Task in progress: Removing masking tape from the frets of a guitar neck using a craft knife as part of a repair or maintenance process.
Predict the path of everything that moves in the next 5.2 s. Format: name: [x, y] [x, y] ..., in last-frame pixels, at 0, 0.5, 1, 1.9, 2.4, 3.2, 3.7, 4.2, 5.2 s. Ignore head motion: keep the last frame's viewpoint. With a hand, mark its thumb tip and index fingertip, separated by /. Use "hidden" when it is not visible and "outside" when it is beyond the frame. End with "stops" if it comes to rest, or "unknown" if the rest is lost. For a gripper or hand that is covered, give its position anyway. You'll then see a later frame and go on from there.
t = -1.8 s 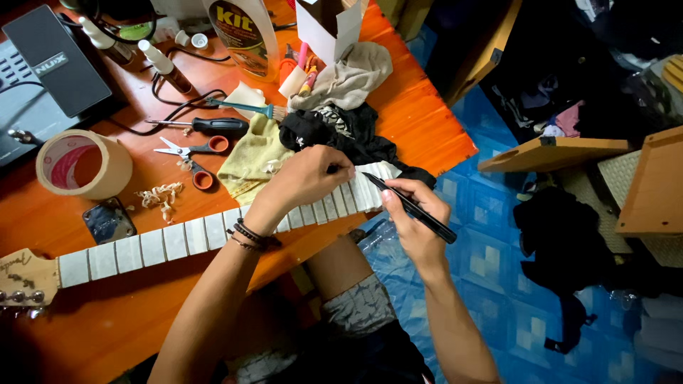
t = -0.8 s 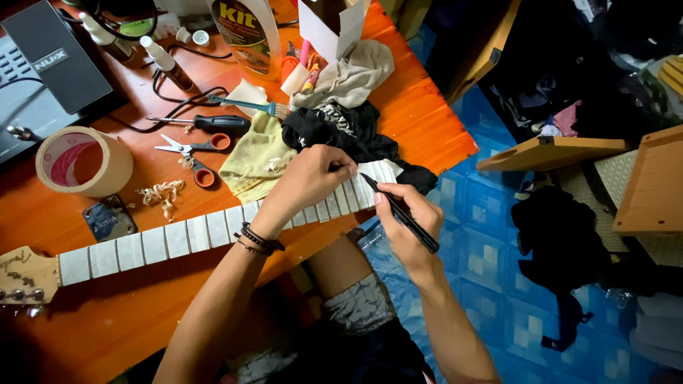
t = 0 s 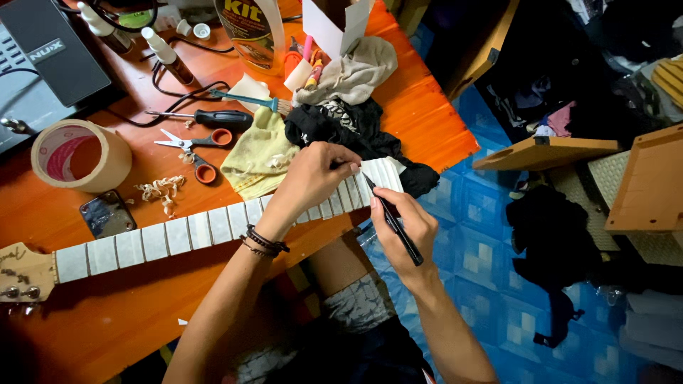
black craft knife: [393, 221] [434, 171] [404, 117] [378, 120] [372, 118] [367, 111] [378, 94] [439, 123] [411, 202]
left hand: [355, 166]/[360, 162] [348, 166]/[351, 156] [350, 173]/[351, 154] [348, 166]/[350, 154] [348, 166]/[349, 155] [348, 169]/[347, 157] [352, 168]/[347, 159] [351, 165]/[356, 163] [356, 168]/[357, 172]
right hand: [375, 198]/[374, 190] [408, 166]/[404, 163] [378, 151]/[379, 147] [367, 153]/[368, 150] [363, 152]/[366, 150] [358, 142]/[360, 139] [362, 128]/[364, 126] [406, 132]/[400, 127] [392, 175]/[386, 173]

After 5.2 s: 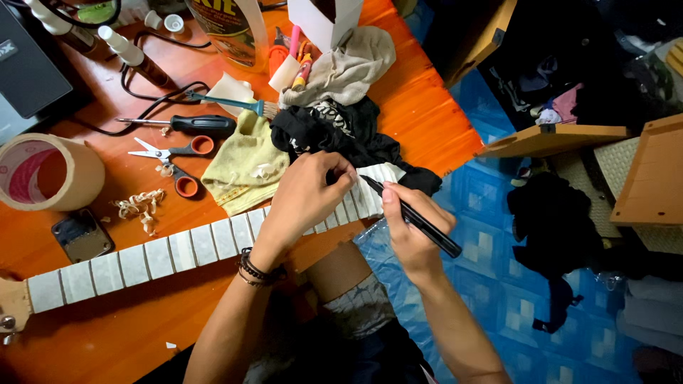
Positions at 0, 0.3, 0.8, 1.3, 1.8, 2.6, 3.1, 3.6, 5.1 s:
black craft knife: [412, 217] [407, 220] [400, 226] [395, 227] [392, 228] [404, 224] [404, 228] [398, 229] [395, 231]
right hand: [390, 187]/[384, 184] [385, 193]/[382, 189] [377, 197]/[375, 191] [374, 199]/[372, 192] [369, 201]/[368, 192] [381, 196]/[380, 191] [381, 201]/[380, 194] [377, 202]/[377, 195] [375, 204]/[375, 197]

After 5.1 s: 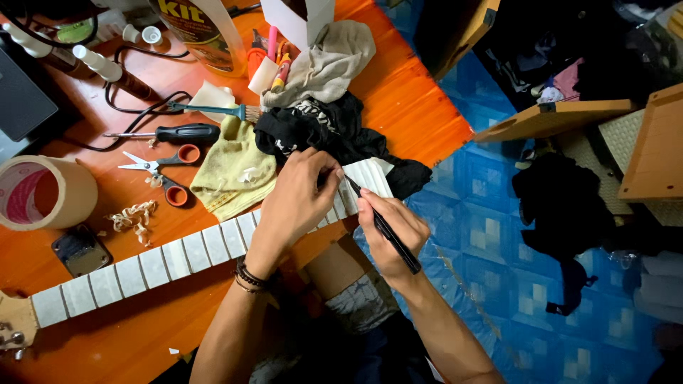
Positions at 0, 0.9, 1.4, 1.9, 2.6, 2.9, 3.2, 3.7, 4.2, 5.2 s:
black craft knife: [383, 225] [382, 232] [379, 233] [382, 239] [381, 232] [383, 239] [384, 248] [390, 261] [393, 270] [388, 275]
right hand: [361, 200]/[360, 193] [360, 205]/[361, 200] [356, 206]/[356, 202] [357, 210]/[358, 208] [359, 205]/[360, 200] [360, 211]/[360, 205] [361, 220]/[360, 216] [364, 233]/[365, 229] [368, 242]/[369, 237] [370, 252]/[369, 243]

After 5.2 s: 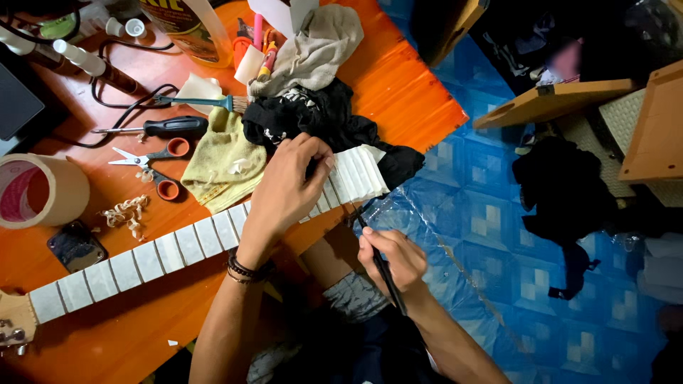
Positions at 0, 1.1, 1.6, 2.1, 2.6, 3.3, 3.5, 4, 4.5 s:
black craft knife: [381, 262] [382, 266] [390, 227] [384, 210] stops
thin strip of masking tape: hidden [340, 184] hidden hidden hidden hidden hidden [327, 143] [315, 157]
left hand: [329, 161]/[331, 164] [329, 164]/[328, 161] [325, 168]/[338, 158] [348, 205]/[344, 198] [346, 203]/[345, 208] [346, 185]/[340, 184] [340, 173]/[336, 172] [320, 128]/[322, 128] [299, 155]/[316, 158]
right hand: [362, 240]/[361, 231] [364, 256]/[371, 244] [368, 210]/[372, 208] [353, 197]/[359, 198] [357, 198]/[365, 202] stops

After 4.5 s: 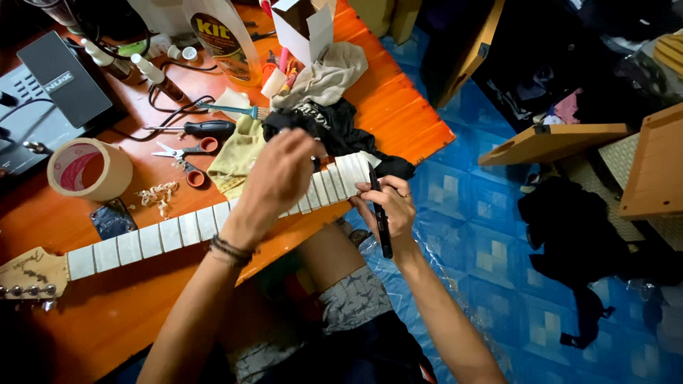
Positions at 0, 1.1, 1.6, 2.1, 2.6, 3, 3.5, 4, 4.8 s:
black craft knife: [379, 210] [383, 257] [339, 328] [322, 300] [367, 288] [414, 269] [414, 261] [420, 245] [426, 254]
thin strip of masking tape: [320, 158] [278, 261] [293, 284] [286, 274] [174, 180] hidden hidden hidden hidden
left hand: [306, 154]/[321, 159] [270, 263]/[277, 245] [277, 318]/[285, 294] [285, 282]/[288, 263] [185, 183]/[191, 189] [183, 155]/[175, 186] [193, 173]/[181, 140] [288, 164]/[290, 154] [132, 176]/[134, 172]
right hand: [352, 195]/[359, 198] [353, 243]/[364, 236] [294, 301]/[308, 303] [286, 283]/[296, 284] [329, 269]/[341, 272] [394, 243]/[388, 235] [393, 238]/[395, 220] [393, 219]/[392, 204] [397, 230]/[399, 217]

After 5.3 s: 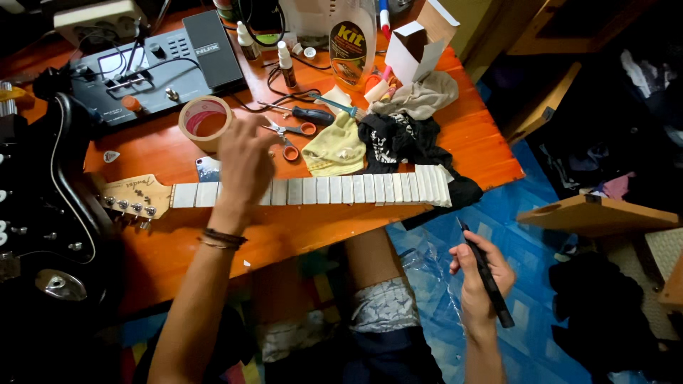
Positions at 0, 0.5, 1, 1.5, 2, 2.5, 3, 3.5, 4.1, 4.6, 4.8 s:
black craft knife: [486, 274] [484, 278] [479, 277] [478, 279] [477, 279] [474, 277] [479, 279] [480, 281] [474, 265] [477, 229] [468, 215]
crumpled masking tape scrap: [345, 153] [340, 149] [268, 156] hidden hidden hidden hidden hidden hidden hidden hidden
tiny masking tape scrap: hidden hidden hidden hidden hidden hidden [284, 109] [266, 130] hidden hidden hidden
left hand: [259, 140]/[281, 145] [334, 145]/[338, 150] [251, 136]/[250, 149] [256, 136]/[271, 130] [269, 121]/[271, 135] [257, 132]/[255, 141] [285, 114]/[281, 117] [260, 124]/[264, 138] [270, 142]/[280, 134] [382, 168]/[391, 167] [411, 165]/[410, 169]
right hand: [461, 246]/[464, 233] [458, 249]/[462, 236] [454, 248]/[457, 237] [452, 250]/[456, 238] [451, 250]/[455, 238] [447, 250]/[453, 236] [453, 250]/[457, 238] [455, 252]/[458, 240] [446, 238]/[452, 226] [455, 203]/[448, 195] [441, 191]/[449, 182]

